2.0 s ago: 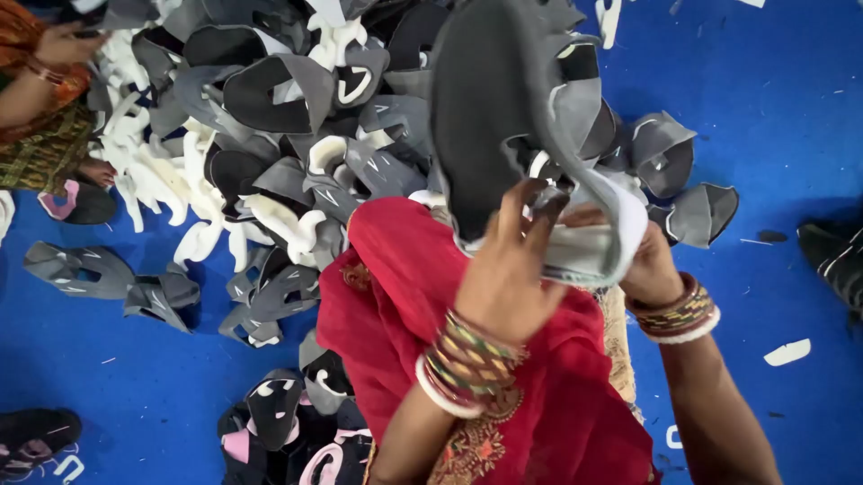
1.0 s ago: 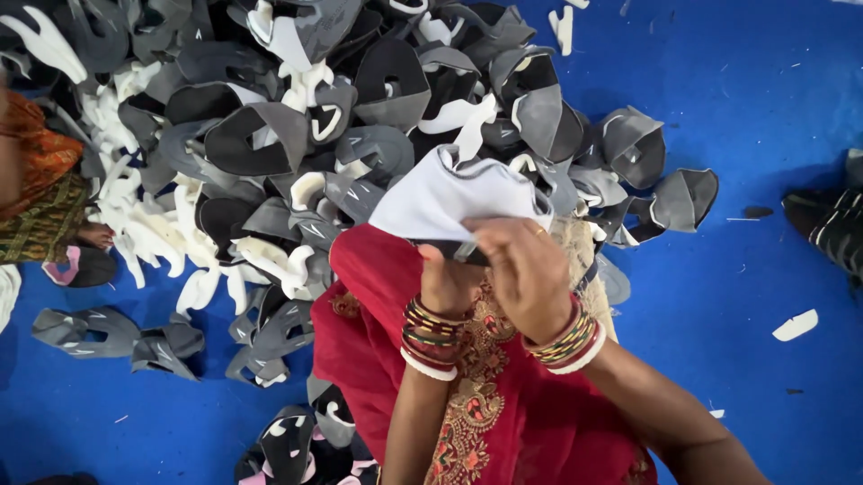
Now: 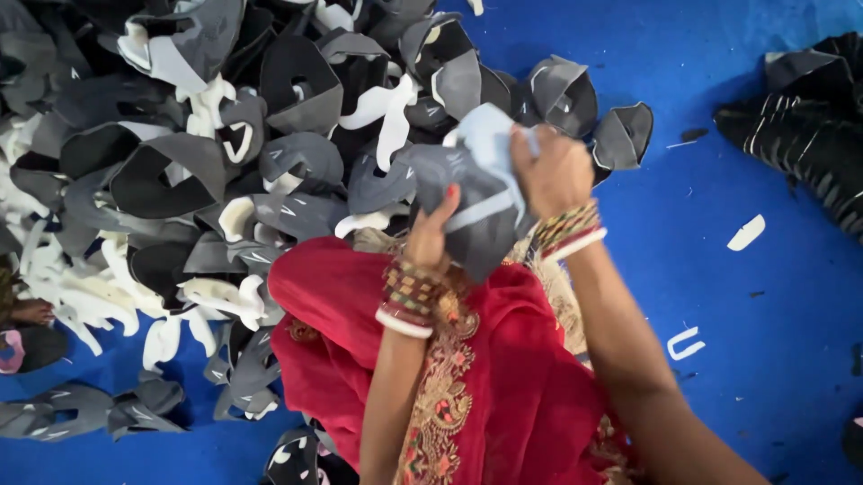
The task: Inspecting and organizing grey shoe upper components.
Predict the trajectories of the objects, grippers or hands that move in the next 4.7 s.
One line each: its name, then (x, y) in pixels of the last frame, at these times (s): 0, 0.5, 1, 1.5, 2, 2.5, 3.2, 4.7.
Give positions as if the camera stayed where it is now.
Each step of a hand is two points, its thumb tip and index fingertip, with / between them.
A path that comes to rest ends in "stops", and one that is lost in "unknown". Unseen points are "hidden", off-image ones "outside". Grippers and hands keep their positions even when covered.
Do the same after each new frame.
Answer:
grey patterned shoe upper with pale blue lining: (472, 191) (495, 196) (466, 220) (443, 204) (404, 209) (404, 225) outside (190, 433)
white curved foam insert: hidden hidden hidden hidden (419, 84) (412, 73) (417, 151) (447, 149)
grey shoe upper with black lining and white padding: (286, 216) (286, 216) (286, 216) (286, 216) (286, 216) (286, 216) (286, 216) (303, 226)
left hand: (448, 190)/(464, 186) (476, 179)/(487, 177) (419, 182)/(421, 189) (372, 193)/(379, 203) (352, 215)/(378, 196) (354, 251)/(380, 225) outside (274, 248)/(239, 258)
right hand: (514, 132)/(533, 144) (530, 131)/(542, 162) (494, 209)/(473, 197) (501, 152)/(494, 162) (450, 113)/(455, 105) (420, 108)/(429, 99) (404, 172)/(414, 164) (363, 227)/(356, 206)

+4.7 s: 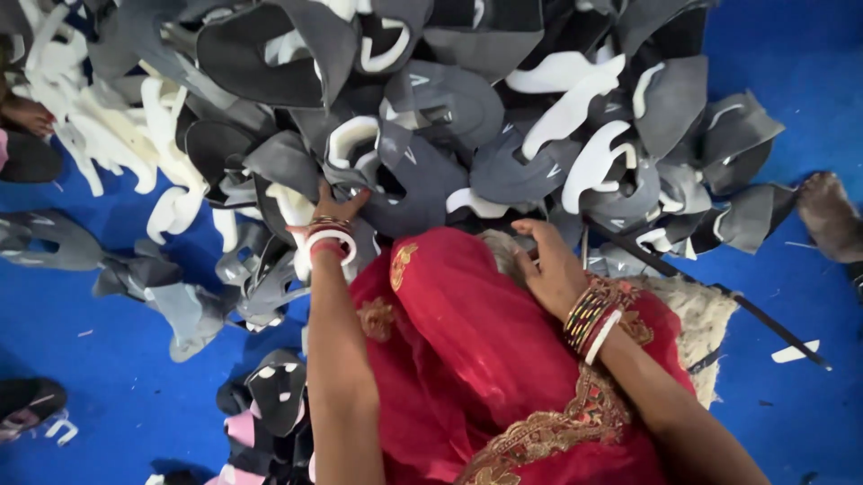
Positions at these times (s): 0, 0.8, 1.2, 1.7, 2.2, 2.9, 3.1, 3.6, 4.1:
grey shoe upper with black lining and white padding: (398, 172) (525, 132) (612, 189) (343, 221) (326, 226) stops
grey shoe upper with white V logo: hidden hidden hidden (499, 118) (477, 114) (676, 124) (730, 123) (725, 255) (637, 339)
grey shoe upper with black lining: hidden hidden hidden (448, 160) (446, 152) (503, 162) (510, 196) hidden hidden
left hand: (365, 191)/(317, 178) (529, 241)/(557, 205) (539, 300)/(565, 273) (353, 264)/(323, 233) (446, 186)/(426, 165) (560, 218)/(565, 166) (555, 243)/(559, 206) (555, 213)/(547, 213) (562, 325)/(591, 260)
right hand: (516, 250)/(518, 221) (563, 228)/(547, 200) (623, 239)/(586, 201) (480, 174)/(532, 135) (510, 135)/(510, 129) (665, 146)/(695, 125) (693, 167)/(794, 139) (706, 293)/(829, 257) (657, 454)/(794, 412)

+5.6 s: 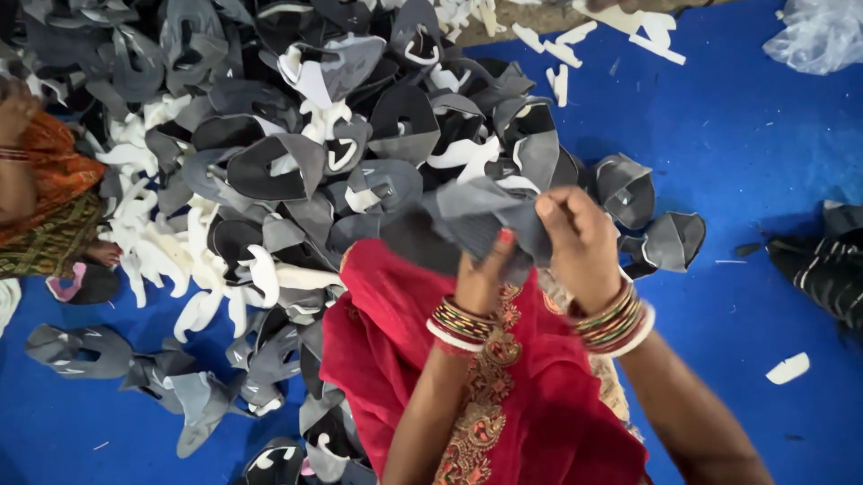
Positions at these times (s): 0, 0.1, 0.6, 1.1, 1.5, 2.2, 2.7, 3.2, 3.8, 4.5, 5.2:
grey shoe upper with white V logo: (472, 226) (500, 206) (482, 234) (552, 240) (552, 225) (563, 230) (578, 199) (549, 220) (537, 227) (536, 245) (526, 252)
left hand: (517, 245)/(519, 228) (493, 239)/(496, 225) (472, 256)/(477, 238) (559, 214)/(568, 219) (578, 238)/(574, 215) (579, 287)/(582, 262) (564, 259)/(561, 228) (542, 258)/(536, 234) (518, 239)/(518, 213) (503, 245)/(514, 235) (496, 245)/(510, 240)
right hand: (550, 200)/(549, 201) (573, 171)/(566, 168) (507, 182)/(514, 203) (603, 189)/(607, 212) (602, 172)/(602, 190) (628, 236)/(616, 241) (644, 213)/(635, 185) (582, 220)/(622, 199) (589, 205)/(602, 162) (595, 186)/(623, 144) (554, 199)/(569, 211)

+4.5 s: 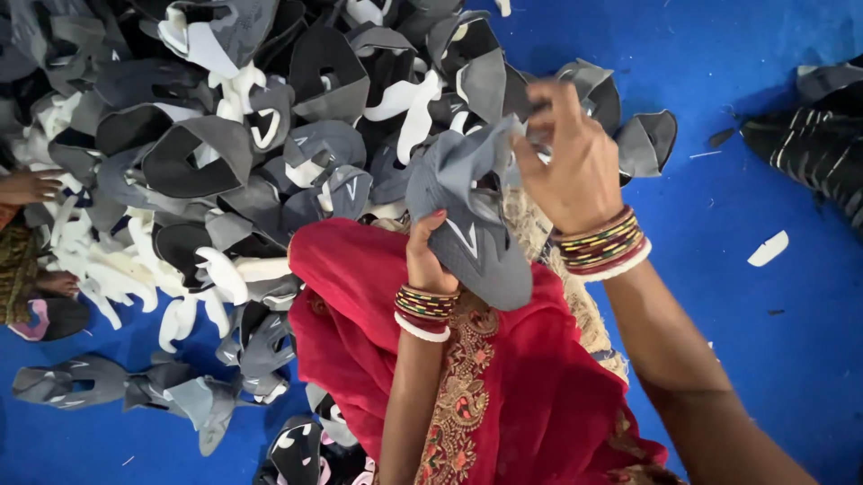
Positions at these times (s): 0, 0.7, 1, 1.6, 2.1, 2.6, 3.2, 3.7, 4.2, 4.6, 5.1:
grey shoe upper with white V logo: (468, 213) (459, 222) (461, 220) (465, 221) (467, 216) (468, 214) (465, 215) (472, 210) (518, 186) (527, 178) (523, 185)
left hand: (438, 216)/(450, 199) (431, 216)/(446, 206) (430, 218)/(448, 205) (428, 216)/(442, 206) (436, 203)/(449, 199) (433, 203)/(449, 196) (433, 204)/(450, 195) (455, 206)/(458, 189) (521, 206)/(511, 192) (525, 186)/(512, 167) (521, 191)/(515, 170)
right hand: (513, 137)/(532, 81) (471, 162)/(492, 171) (465, 189)/(463, 169) (452, 206)/(453, 188) (498, 166)/(513, 167) (517, 187)/(497, 182) (475, 218)/(486, 186) (473, 216)/(494, 176) (546, 180)/(570, 172) (561, 157)/(562, 145) (555, 154)/(570, 153)

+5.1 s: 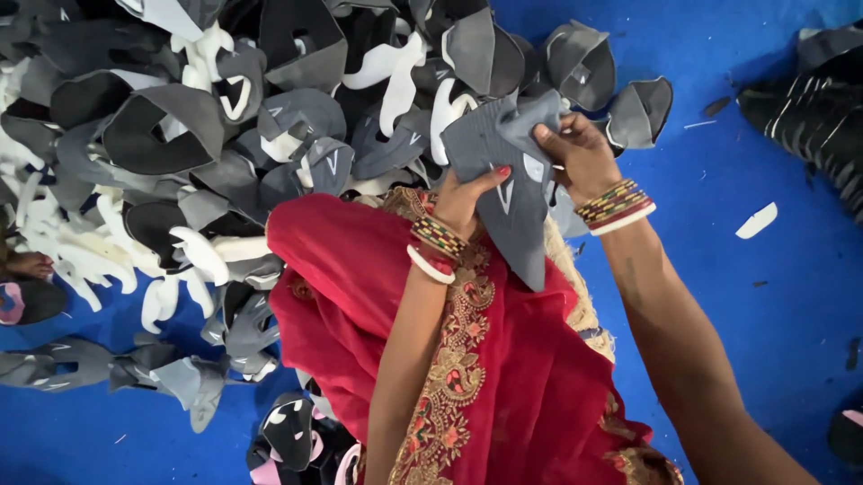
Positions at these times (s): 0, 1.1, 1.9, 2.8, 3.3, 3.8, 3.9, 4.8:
grey shoe upper with white V logo: (506, 168) (454, 189) (487, 163) (363, 100) (393, 142) (375, 139) stops
grey shoe upper with V logo and foam collar: hidden hidden (299, 183) (266, 193) (271, 203) (142, 219) (178, 233) (343, 245)
left hand: (503, 175)/(497, 152) (489, 221)/(483, 195) (514, 182)/(503, 168) (243, 187)/(247, 177) (265, 235)/(258, 230) (100, 270)/(106, 265) (111, 302)/(120, 274) (309, 303)/(368, 227)
right hand: (539, 134)/(554, 133) (502, 239)/(507, 180) (551, 155)/(545, 156) (393, 98)/(391, 80) (407, 150)/(396, 139) (261, 287)/(232, 212) (282, 306)/(257, 262) (379, 288)/(365, 279)

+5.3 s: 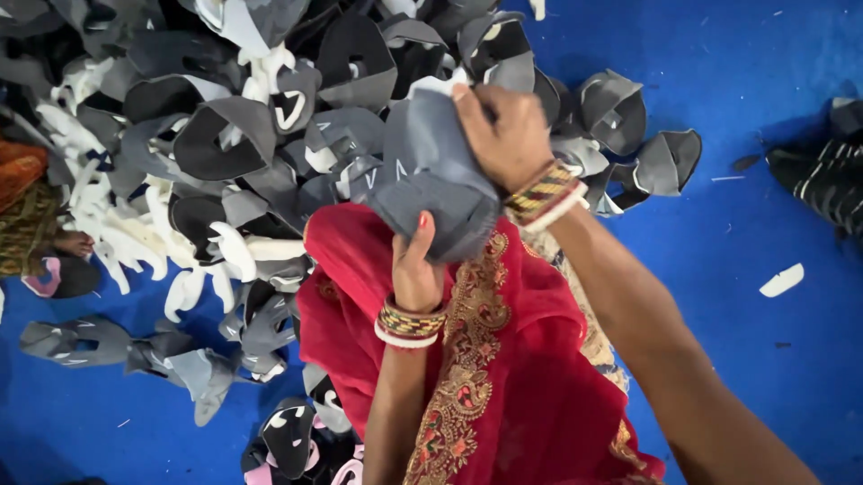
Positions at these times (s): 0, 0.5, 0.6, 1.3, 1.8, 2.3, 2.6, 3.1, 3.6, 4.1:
grey shoe upper with V logo and foam collar: (434, 175) (525, 182) (534, 183) (539, 189) (541, 176) (530, 178) (541, 177) (570, 145) (584, 172) (563, 197)
left hand: (421, 218)/(428, 202) (518, 179)/(527, 173) (537, 169)/(545, 170) (548, 165)/(559, 169) (570, 176)/(571, 165) (578, 203)/(577, 185) (573, 227)/(560, 193) (558, 191)/(555, 167) (590, 236)/(587, 206) (567, 221)/(552, 198)
right hand: (456, 95)/(468, 111) (586, 117)/(595, 145) (599, 122)/(607, 148) (574, 122)/(575, 137) (585, 110)/(587, 133) (583, 123)/(583, 137) (620, 153)/(611, 169) (769, 188)/(651, 115) (587, 210)/(602, 182) (599, 193)/(613, 192)

